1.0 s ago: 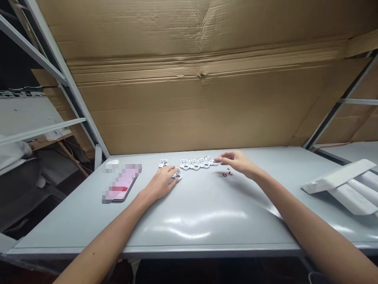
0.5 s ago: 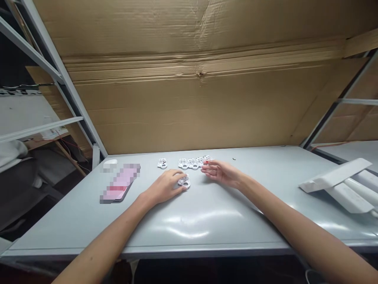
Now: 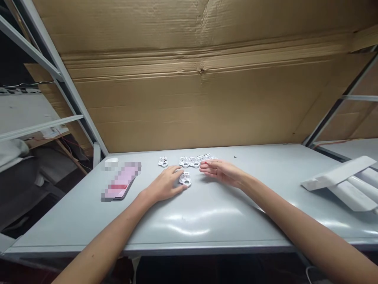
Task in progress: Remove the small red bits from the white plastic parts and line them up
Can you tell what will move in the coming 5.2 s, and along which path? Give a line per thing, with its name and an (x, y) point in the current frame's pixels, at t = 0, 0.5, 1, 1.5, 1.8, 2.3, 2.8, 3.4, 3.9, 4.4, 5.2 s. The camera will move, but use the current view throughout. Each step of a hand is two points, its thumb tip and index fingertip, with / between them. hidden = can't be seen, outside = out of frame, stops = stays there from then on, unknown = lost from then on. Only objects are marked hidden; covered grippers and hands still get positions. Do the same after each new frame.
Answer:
white plastic ring part: (185, 180) (186, 180) (191, 179) (194, 178) (194, 177) (194, 177) (194, 177) (191, 177) (177, 175) (172, 166) (173, 162)
small red bit: (203, 163) (200, 165) (200, 165) (197, 171) hidden hidden hidden hidden hidden hidden hidden
left hand: (187, 187)/(187, 175) (185, 185)/(185, 175) (184, 188)/(191, 178) (188, 196)/(195, 183) (188, 195)/(195, 183) (188, 197)/(195, 183) (189, 197)/(195, 183) (187, 185)/(189, 171) (181, 180)/(177, 177) (180, 179)/(178, 177) (188, 182)/(187, 167)
right hand: (205, 163)/(202, 163) (201, 165)/(201, 168) (198, 168)/(197, 170) (199, 173)/(195, 176) (199, 173)/(196, 177) (196, 173)/(194, 177) (196, 175)/(193, 179) (201, 181)/(190, 181) (192, 187)/(186, 179) (193, 185)/(189, 182) (199, 175)/(196, 175)

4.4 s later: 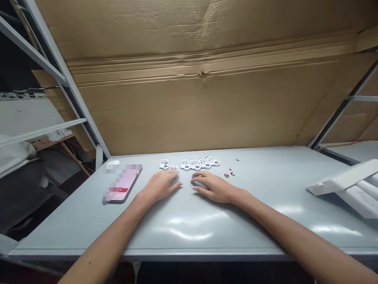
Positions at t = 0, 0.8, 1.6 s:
white plastic ring part: (185, 165) (185, 164) (189, 175)
left hand: (181, 183)/(179, 180) (190, 185)/(188, 170) (178, 173)/(179, 165)
right hand: (195, 189)/(190, 186) (201, 178)/(198, 178) (227, 175)/(226, 178)

